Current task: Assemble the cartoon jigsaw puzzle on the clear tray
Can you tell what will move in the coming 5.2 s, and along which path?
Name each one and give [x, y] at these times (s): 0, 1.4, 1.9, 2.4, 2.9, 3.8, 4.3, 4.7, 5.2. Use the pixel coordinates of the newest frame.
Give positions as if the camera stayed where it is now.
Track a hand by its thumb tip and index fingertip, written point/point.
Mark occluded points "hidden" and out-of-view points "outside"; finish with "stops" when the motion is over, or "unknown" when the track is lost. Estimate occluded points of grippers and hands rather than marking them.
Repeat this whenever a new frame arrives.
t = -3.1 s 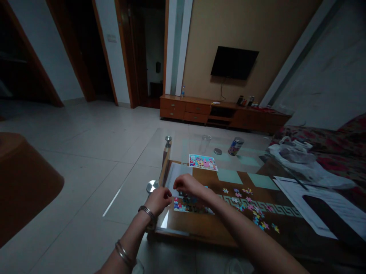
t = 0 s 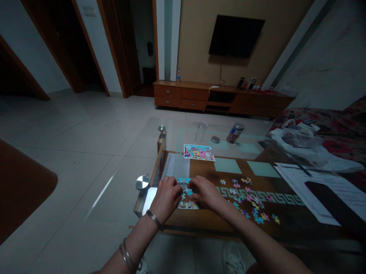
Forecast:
light blue jigsaw piece: hidden hidden hidden [169, 185] [168, 183] [172, 179] [168, 179] [165, 178] [164, 179]
left hand: [180, 196]/[182, 194] [173, 191]/[175, 190] [177, 196]/[180, 195] [168, 187]/[171, 185] [167, 186]/[171, 182] [172, 181]/[175, 179] [159, 179]/[163, 176] stops
right hand: [192, 195]/[190, 189] [190, 189]/[185, 188] [188, 191]/[184, 190] [191, 192]/[187, 193] [188, 182]/[183, 180] [186, 182]/[182, 179] [204, 178]/[201, 179] [199, 191]/[195, 189] [201, 186]/[201, 187]

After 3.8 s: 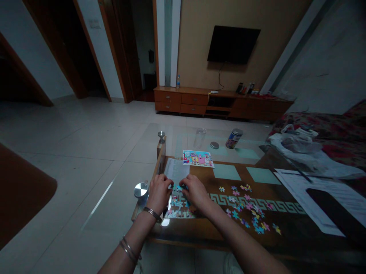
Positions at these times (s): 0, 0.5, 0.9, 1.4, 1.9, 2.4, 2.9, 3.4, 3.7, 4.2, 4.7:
light blue jigsaw piece: [170, 186] [166, 186] [163, 186] [162, 186] [164, 188] [163, 191] hidden hidden hidden hidden hidden
left hand: [170, 189]/[173, 186] [157, 186]/[161, 184] [160, 187]/[163, 184] [160, 187]/[163, 185] [163, 190]/[168, 187] [162, 194]/[168, 191] [150, 210]/[155, 206] [157, 227]/[168, 214] [161, 233]/[172, 214] [162, 230]/[171, 215] [158, 209]/[162, 208]
right hand: [184, 190]/[180, 186] [202, 186]/[199, 186] [197, 199]/[193, 196] [200, 194]/[199, 195] [194, 191]/[192, 192] [186, 193]/[183, 195] [168, 194]/[165, 191] [169, 194]/[167, 191] [170, 195]/[168, 196] [173, 196]/[169, 195] [185, 181]/[182, 182]

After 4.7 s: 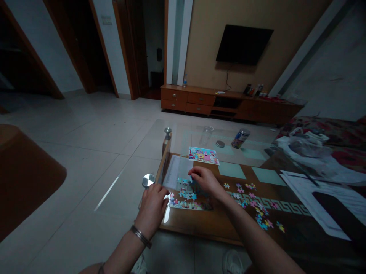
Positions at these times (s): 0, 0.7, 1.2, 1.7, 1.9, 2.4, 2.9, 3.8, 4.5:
light blue jigsaw piece: hidden hidden hidden hidden hidden hidden hidden [171, 181] [178, 178]
left hand: [165, 199]/[170, 198] [181, 192]/[183, 189] [175, 189]/[180, 186] [178, 191]/[181, 186] [179, 194]/[182, 187] [179, 193]/[182, 189] [172, 182]/[176, 181] [170, 182]/[173, 180] [177, 181]/[180, 177]
right hand: [192, 175]/[189, 176] [190, 195]/[189, 189] [189, 198]/[187, 192] [190, 197]/[189, 190] [189, 198]/[188, 191] [191, 195]/[188, 188] [212, 178]/[205, 173] [190, 187]/[186, 186] [194, 182]/[189, 183]

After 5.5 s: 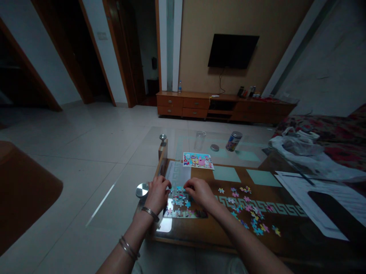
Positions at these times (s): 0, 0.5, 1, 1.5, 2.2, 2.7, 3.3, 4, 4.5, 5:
left hand: [167, 191]/[171, 189] [170, 190]/[169, 189] [168, 191]/[172, 188] [168, 190]/[175, 187] [170, 189]/[173, 188] [169, 190]/[170, 187] [166, 189]/[168, 187] [167, 189]/[167, 187] [164, 186]/[167, 186] [160, 188]/[164, 186]
right hand: [187, 189]/[184, 190] [187, 189]/[184, 190] [187, 189]/[183, 190] [187, 189]/[184, 190] [188, 189]/[184, 190] [188, 189]/[185, 190] [200, 187]/[195, 187] [204, 195]/[200, 196] [201, 199]/[198, 198] [195, 194]/[192, 192]

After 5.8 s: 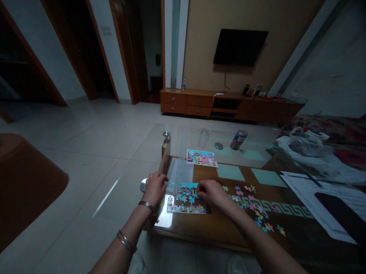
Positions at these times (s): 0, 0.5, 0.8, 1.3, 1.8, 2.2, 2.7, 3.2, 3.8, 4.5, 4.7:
pink jigsaw piece: [170, 199] [170, 199] [170, 199] [170, 199] [170, 199] hidden hidden hidden [170, 203] [177, 186] [174, 189]
left hand: [164, 184]/[167, 182] [164, 185]/[167, 182] [164, 185]/[167, 182] [163, 185]/[166, 182] [164, 186]/[166, 184] [170, 190]/[173, 188] [169, 189]/[172, 187] [176, 188]/[175, 189] [176, 187]/[176, 191] [166, 190]/[166, 191] [162, 203]/[162, 202]
right hand: [202, 193]/[198, 193] [188, 194]/[187, 191] [189, 193]/[188, 192] [188, 189]/[186, 189] [189, 187]/[185, 187] [189, 194]/[186, 190] [181, 200]/[179, 194] [183, 197]/[181, 196] [185, 188]/[179, 182] [178, 187]/[177, 185] [174, 191]/[173, 188]

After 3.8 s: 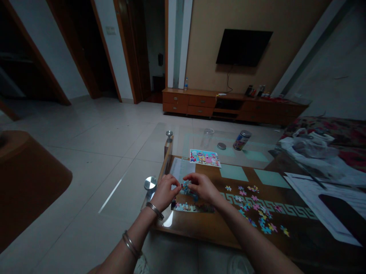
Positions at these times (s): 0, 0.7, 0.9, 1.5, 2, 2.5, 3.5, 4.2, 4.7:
pink jigsaw piece: [174, 202] [180, 185] [178, 187] [175, 193] [174, 195] [174, 196] [174, 194] [176, 197] hidden
left hand: [180, 186]/[180, 190] [170, 188]/[170, 190] [166, 201]/[167, 200] [176, 226]/[182, 209] [178, 229]/[181, 210] [177, 228]/[180, 209] [177, 196]/[173, 195] [178, 194]/[174, 190] [172, 207]/[178, 196]
right hand: [189, 187]/[183, 181] [182, 186]/[181, 184] [178, 190]/[177, 187] [175, 190]/[173, 189] [176, 191]/[174, 190] [177, 192]/[175, 192] [181, 190]/[177, 188] [179, 192]/[179, 195] [181, 189]/[180, 192]

